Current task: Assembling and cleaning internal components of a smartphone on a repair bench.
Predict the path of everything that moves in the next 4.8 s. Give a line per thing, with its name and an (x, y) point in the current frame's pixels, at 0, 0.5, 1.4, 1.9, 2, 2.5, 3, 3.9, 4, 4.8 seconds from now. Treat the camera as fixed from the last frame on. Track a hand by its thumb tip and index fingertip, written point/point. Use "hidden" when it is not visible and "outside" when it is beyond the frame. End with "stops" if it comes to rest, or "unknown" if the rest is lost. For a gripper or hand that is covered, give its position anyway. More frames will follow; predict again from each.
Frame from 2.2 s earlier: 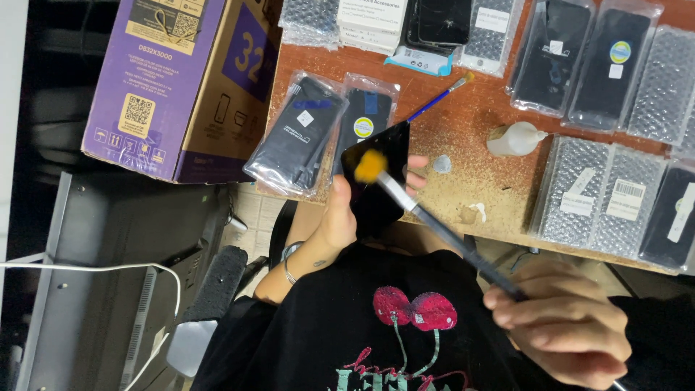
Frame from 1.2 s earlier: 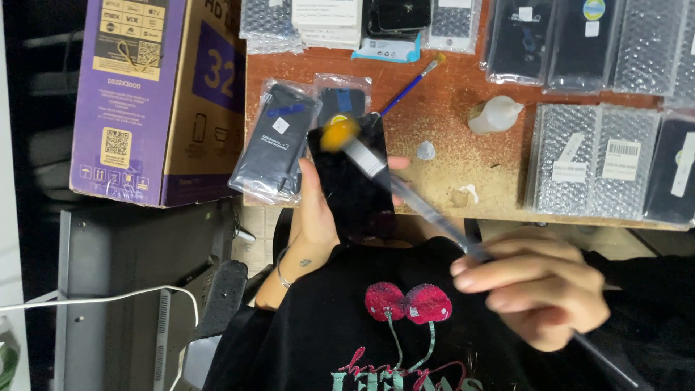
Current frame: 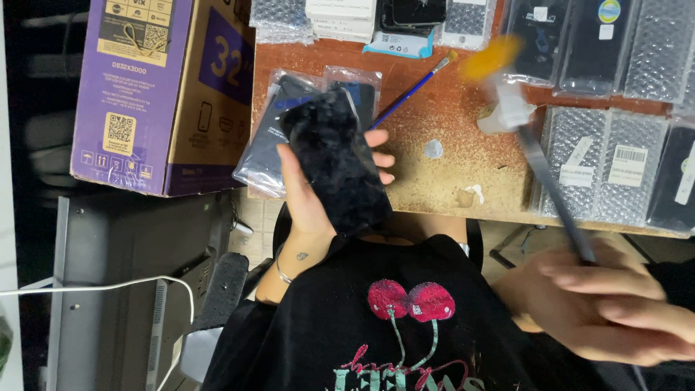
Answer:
large black-handled brush with yellow bristles: (570, 228) (487, 255) (488, 208) (477, 223) (477, 224) (458, 250) (521, 199) (454, 114) stops
black phone display panel with mirrored back: (337, 163) (300, 132) (314, 155) (319, 152) (318, 150) (320, 141) (311, 143) (262, 171) (266, 169) (308, 154)
small gray pry pick: (433, 149) (433, 149) (433, 149) (433, 149) (433, 149) (433, 149) (433, 149) (433, 149) (432, 150) (419, 162)
left hand: (281, 148)/(367, 124) (240, 133)/(322, 87) (283, 152)/(359, 112) (276, 145)/(376, 112) (276, 141)/(372, 107) (280, 131)/(368, 98) (271, 135)/(355, 94) (248, 190)/(265, 130) (247, 186)/(255, 109) (322, 171)/(309, 104)
right hand: (672, 357)/(611, 312) (639, 329)/(563, 311) (534, 246)/(544, 228) (501, 251)/(527, 250) (499, 252)/(528, 253) (457, 272)/(485, 265) (603, 175)/(580, 182) (420, 180)/(416, 168) (423, 165)/(419, 146) (420, 165)/(418, 162)

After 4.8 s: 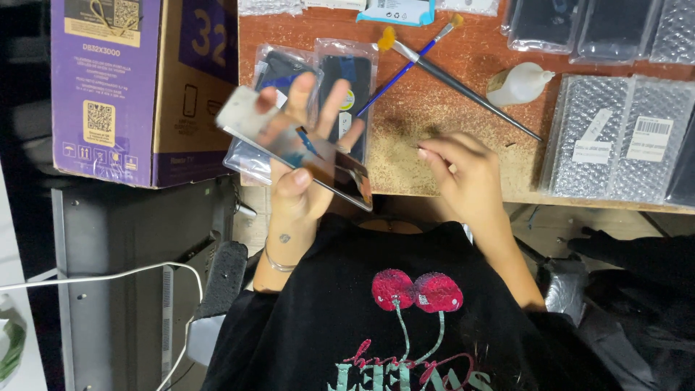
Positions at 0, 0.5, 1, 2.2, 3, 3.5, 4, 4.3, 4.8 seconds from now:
black phone display panel with mirrored back: (295, 150) (259, 174) (254, 198) (266, 169) (261, 158) (305, 163) (294, 222) (296, 242) (293, 233)
small gray pry pick: (420, 148) (363, 200) (367, 209) (368, 196) (354, 221) (376, 214) (398, 207) (386, 205) (395, 190)
left hand: (311, 168)/(293, 93) (289, 209)/(243, 137) (294, 235)/(189, 149) (284, 206)/(272, 157) (260, 186)/(255, 120) (300, 208)/(298, 101) (352, 253)/(245, 171) (364, 268)/(251, 219) (352, 268)/(252, 196)
right hand: (421, 152)/(419, 148) (365, 206)/(365, 195) (368, 210)/(371, 203) (370, 202)/(367, 198) (360, 223)/(354, 212) (386, 215)/(386, 205) (396, 197)/(405, 202) (386, 197)/(387, 197) (397, 195)/(399, 192)

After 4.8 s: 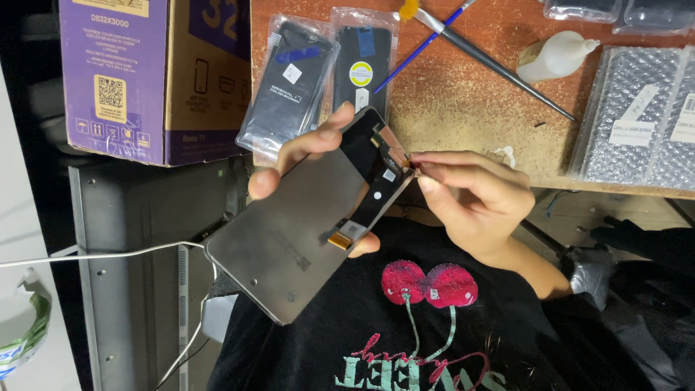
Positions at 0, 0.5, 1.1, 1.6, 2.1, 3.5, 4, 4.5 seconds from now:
black phone display panel with mirrored back: (311, 215) (306, 196) (324, 152) (328, 153) (375, 126) outside outside outside
small gray pry pick: (417, 172) hidden hidden (468, 105) hidden (427, 150) stops
left hand: (371, 253)/(268, 173) (358, 233)/(264, 141) (359, 188)/(303, 104) (359, 198)/(340, 142) (429, 159)/(382, 76) (389, 158)/(395, 137) (383, 163)/(387, 142) (364, 173)/(370, 152)
right hand: (420, 177)/(422, 174) (436, 180)/(442, 180) (403, 176)/(408, 179) (471, 119)/(468, 111) (451, 170)/(468, 118) outside outside unknown

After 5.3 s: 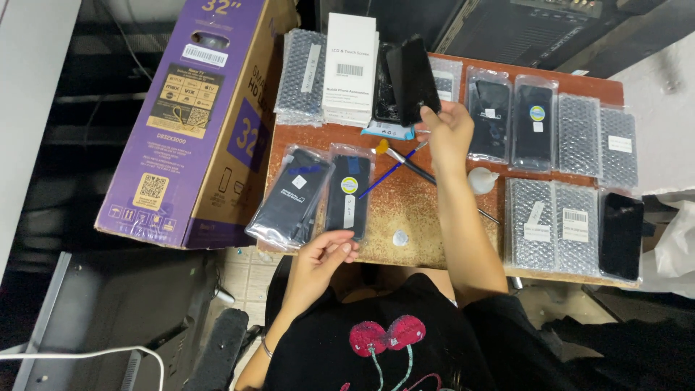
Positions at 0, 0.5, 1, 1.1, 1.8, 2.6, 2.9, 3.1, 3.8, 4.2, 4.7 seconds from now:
small gray pry pick: (400, 238) (400, 238) (400, 238) (400, 238) (400, 238) (400, 238) (400, 238) (400, 238) (417, 228) (393, 274) (389, 265)
phone screen assembly with silver midframe: (414, 81) (333, 205) (342, 211) (343, 212) (364, 215) (374, 210) (351, 197) (301, 191) (369, 216) (405, 229) (410, 228)
left hand: (347, 246)/(352, 232) (299, 223)/(373, 191) (303, 227)/(386, 206) (305, 228)/(384, 207) (342, 238)/(364, 205) (365, 229)/(398, 217) (371, 239)/(378, 216) (342, 240)/(342, 210) (386, 293)/(392, 234) (404, 311)/(402, 251) (409, 305)/(398, 238)
right hand: (423, 111)/(433, 107) (363, 252)/(356, 251) (379, 264)/(376, 262) (381, 264)/(378, 260) (365, 229)/(363, 218) (385, 271)/(386, 274) (383, 284)/(382, 284) (412, 246)/(412, 245) (408, 233)/(414, 221) (406, 277)/(405, 254) (404, 267)/(397, 257)

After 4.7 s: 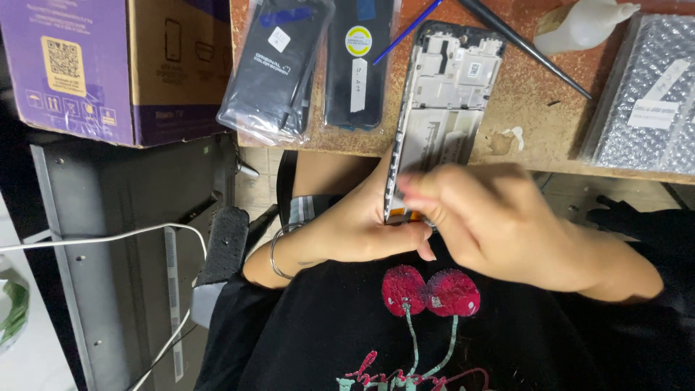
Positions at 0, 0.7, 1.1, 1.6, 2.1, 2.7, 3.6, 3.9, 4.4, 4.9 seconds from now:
small gray pry pick: (404, 180) (411, 183) (409, 187) (414, 182) (419, 164) (417, 170) (415, 178) (455, 193) (506, 178) (507, 163)
phone screen assembly with silver midframe: (443, 125) (448, 129) (446, 130) (448, 129) (449, 120) (446, 121) (428, 129) (431, 132) (428, 142) (394, 85)
left hand: (429, 237)/(424, 136) (431, 236)/(438, 148) (430, 237)/(434, 147) (431, 236)/(440, 154) (434, 230)/(441, 190) (430, 233)/(438, 170) (441, 225)/(455, 185) (445, 225)/(478, 163) (422, 240)/(468, 167) (386, 124)/(443, 116)
right hand: (424, 193)/(415, 179) (416, 199)/(432, 193) (418, 198)/(429, 193) (422, 196)/(428, 187) (425, 186)/(435, 187) (427, 182)/(434, 177) (428, 188)/(445, 166) (460, 206)/(482, 185) (523, 179)/(566, 169) (520, 165)/(558, 157)

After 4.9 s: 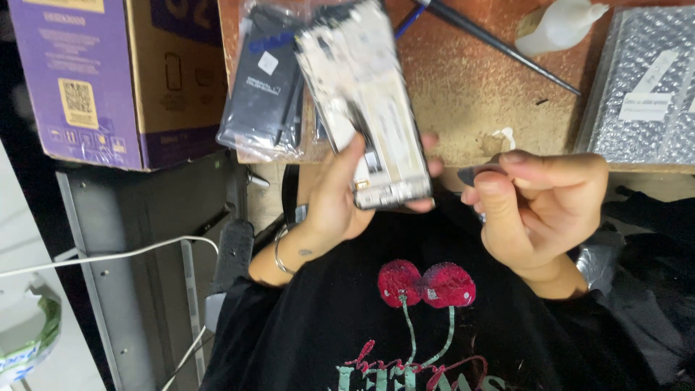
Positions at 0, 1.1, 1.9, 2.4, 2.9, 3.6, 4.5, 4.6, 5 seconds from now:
small gray pry pick: (474, 175) (426, 184) (426, 190) (424, 195) (422, 190) (436, 181) (433, 182) (432, 181) (409, 156)
phone screen assembly with silver midframe: (366, 106) (349, 124) (351, 119) (361, 186) (359, 179) (372, 196) (385, 172) (390, 175) (383, 186)
left hand: (360, 144)/(417, 130) (315, 132)/(382, 107) (355, 168)/(373, 157) (386, 218)/(380, 125) (379, 211)/(365, 146) (384, 184)/(374, 170) (379, 203)/(374, 144) (381, 201)/(372, 135) (385, 212)/(369, 114)
right hand: (487, 176)/(521, 166) (439, 187)/(459, 173) (437, 194)/(459, 177) (439, 201)/(452, 183) (438, 194)/(452, 177) (444, 184)/(458, 167) (443, 184)/(456, 167) (443, 185)/(455, 168) (419, 156)/(426, 138)

